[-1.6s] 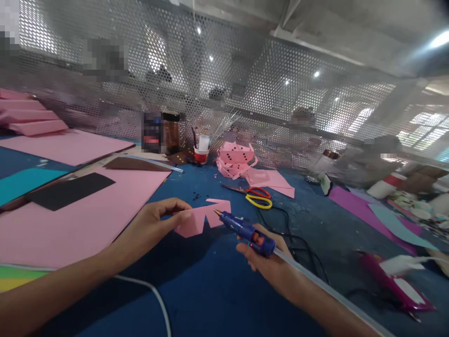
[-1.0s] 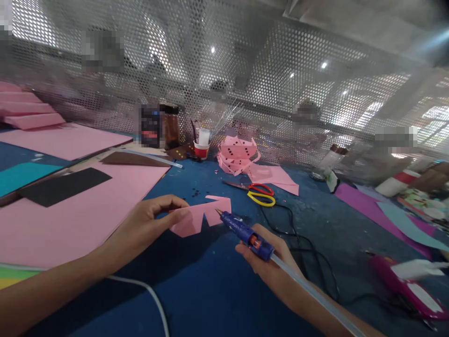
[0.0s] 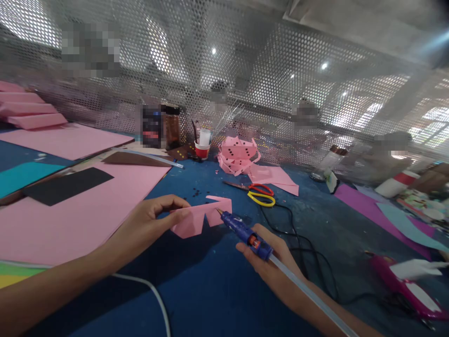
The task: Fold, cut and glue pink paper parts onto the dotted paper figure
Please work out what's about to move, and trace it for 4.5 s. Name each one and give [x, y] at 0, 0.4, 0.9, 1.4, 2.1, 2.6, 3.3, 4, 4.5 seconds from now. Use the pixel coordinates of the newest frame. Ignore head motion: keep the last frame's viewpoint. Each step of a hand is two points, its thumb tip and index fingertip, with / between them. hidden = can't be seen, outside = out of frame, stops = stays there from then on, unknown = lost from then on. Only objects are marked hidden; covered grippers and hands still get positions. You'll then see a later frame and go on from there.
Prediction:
notched pink paper cutout: [202, 214] [202, 214] [202, 215] [202, 213] [202, 212] [201, 211] [191, 191] [161, 177] [159, 178]
blue hot glue gun: [249, 237] [249, 237] [248, 238] [248, 238] [247, 237] [250, 237] [254, 233] [231, 193] [219, 194]
left hand: [191, 210]/[189, 214] [192, 210]/[190, 215] [191, 209]/[189, 214] [191, 209]/[190, 214] [191, 208]/[188, 213] [189, 208]/[188, 213] [177, 190]/[177, 194] [147, 178]/[144, 189] [144, 178]/[140, 190]
right hand: [239, 243]/[249, 249] [240, 243]/[252, 251] [239, 245]/[253, 253] [240, 244]/[254, 252] [241, 245]/[253, 252] [242, 245]/[252, 251] [242, 241]/[246, 242] [222, 203]/[225, 206] [212, 205]/[217, 209]

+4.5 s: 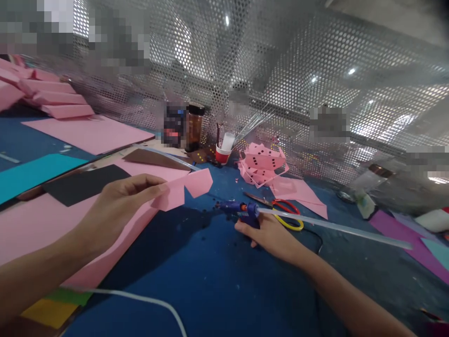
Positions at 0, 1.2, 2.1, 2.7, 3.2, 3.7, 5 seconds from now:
notched pink paper cutout: [182, 187] [184, 191] [204, 225] [203, 229] [204, 230] [205, 232] [194, 207]
blue hot glue gun: [243, 211] [255, 209] [265, 270] [258, 274] [257, 275] [256, 276] [266, 262]
tiny black paper square: hidden hidden [222, 219] [222, 222] [223, 224] [221, 225] [210, 199]
left hand: [167, 187]/[161, 200] [172, 191]/[170, 200] [189, 224]/[187, 226] [189, 225]/[187, 228] [190, 225]/[188, 229] [190, 226]/[189, 229] [177, 206]/[175, 215]
right hand: [236, 224]/[239, 227] [244, 222]/[245, 222] [260, 274]/[256, 266] [268, 282]/[253, 270] [269, 280]/[255, 272] [264, 279]/[255, 272] [263, 268]/[259, 261]

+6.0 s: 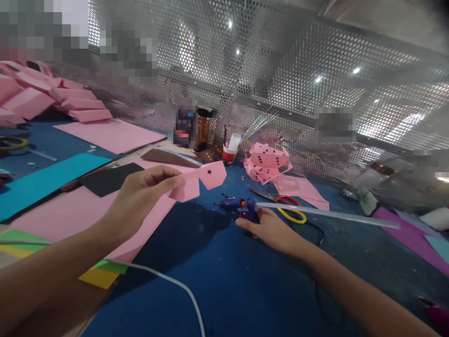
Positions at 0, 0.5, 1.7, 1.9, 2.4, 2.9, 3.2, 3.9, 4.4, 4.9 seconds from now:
notched pink paper cutout: [198, 179] [199, 180] [212, 205] stops
blue hot glue gun: [241, 206] [244, 206] [261, 241] stops
tiny black paper square: [209, 171] [210, 173] [227, 199] stops
left hand: [183, 179]/[180, 191] [185, 180]/[182, 192] [201, 200]/[197, 205] stops
right hand: [237, 219]/[243, 223] [238, 218]/[242, 222] [261, 249]/[258, 245] [259, 249]/[257, 242] [258, 249]/[257, 244] [259, 248]/[257, 242] [260, 249]/[258, 244] [264, 248]/[261, 245] stops

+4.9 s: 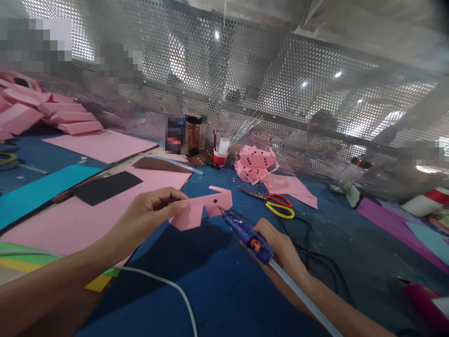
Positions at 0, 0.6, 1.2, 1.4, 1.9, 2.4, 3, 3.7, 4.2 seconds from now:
notched pink paper cutout: [201, 206] [200, 205] [182, 176] [183, 177] [184, 180] [185, 180] [194, 195] [200, 205] [201, 206]
blue hot glue gun: [249, 238] [250, 235] [253, 214] [238, 206] [228, 206] [230, 204] [259, 231] [250, 244] [249, 242]
tiny black paper square: [215, 200] [214, 199] [191, 167] [192, 169] [194, 173] [195, 173] [206, 188] [213, 201] [214, 202]
left hand: [188, 202]/[188, 207] [188, 201]/[188, 207] [168, 179]/[166, 185] [169, 178]/[166, 185] [172, 182]/[166, 191] [171, 182]/[164, 193] [182, 193]/[177, 204] [190, 201]/[187, 208] [190, 202]/[188, 208]
right hand: [251, 243]/[251, 242] [247, 243]/[252, 244] [240, 224]/[242, 228] [230, 217]/[234, 222] [225, 217]/[234, 229] [225, 216]/[235, 227] [250, 240]/[256, 243] [259, 247]/[248, 243] [257, 245]/[249, 241]

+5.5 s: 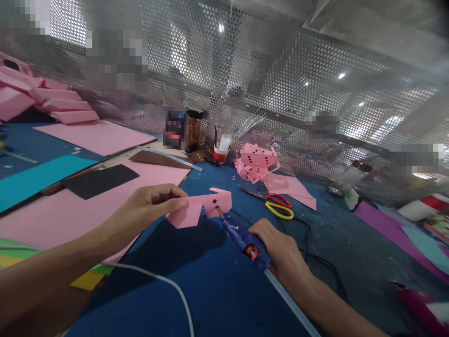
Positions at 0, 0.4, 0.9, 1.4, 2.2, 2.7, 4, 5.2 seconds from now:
notched pink paper cutout: [200, 204] [199, 201] [199, 201] [199, 201] [199, 200] [198, 200] [192, 185] [183, 176]
blue hot glue gun: [247, 242] [250, 242] [249, 241] [249, 241] [248, 240] [247, 241] [253, 233] [232, 222]
tiny black paper square: [215, 201] [213, 197] [213, 197] [213, 197] [213, 197] [213, 197] [204, 179] [194, 168]
tiny black paper square: [217, 208] [216, 204] [216, 204] [216, 204] [216, 203] [216, 203] [208, 183] [199, 173]
left hand: [189, 200]/[186, 207] [187, 197]/[184, 206] [187, 197]/[184, 206] [187, 197]/[184, 205] [188, 197]/[185, 205] [187, 197]/[184, 205] [177, 185]/[175, 192] [169, 177]/[168, 180]
right hand: [259, 249]/[247, 242] [259, 247]/[248, 241] [259, 247]/[249, 243] [260, 246]/[251, 244] [262, 247]/[252, 245] [262, 249]/[253, 246] [245, 242]/[255, 248] [227, 233]/[229, 236]

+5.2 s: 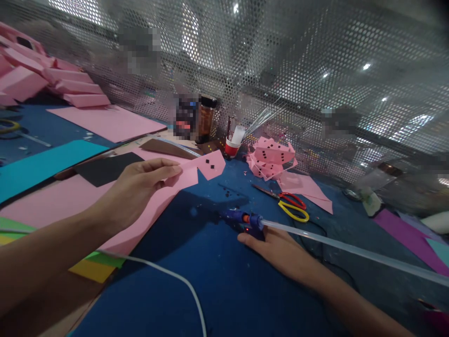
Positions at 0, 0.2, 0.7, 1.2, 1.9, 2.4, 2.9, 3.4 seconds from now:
blue hot glue gun: [245, 221] [245, 221] [250, 220] [244, 221] [244, 220] [248, 219] [248, 228] [246, 234]
right hand: [240, 233]/[240, 235] [240, 234]/[240, 235] [244, 231]/[246, 233] [239, 234]/[243, 236] [240, 233]/[240, 233] [243, 231]/[242, 229] [243, 243]/[242, 239] [243, 246]/[244, 247]

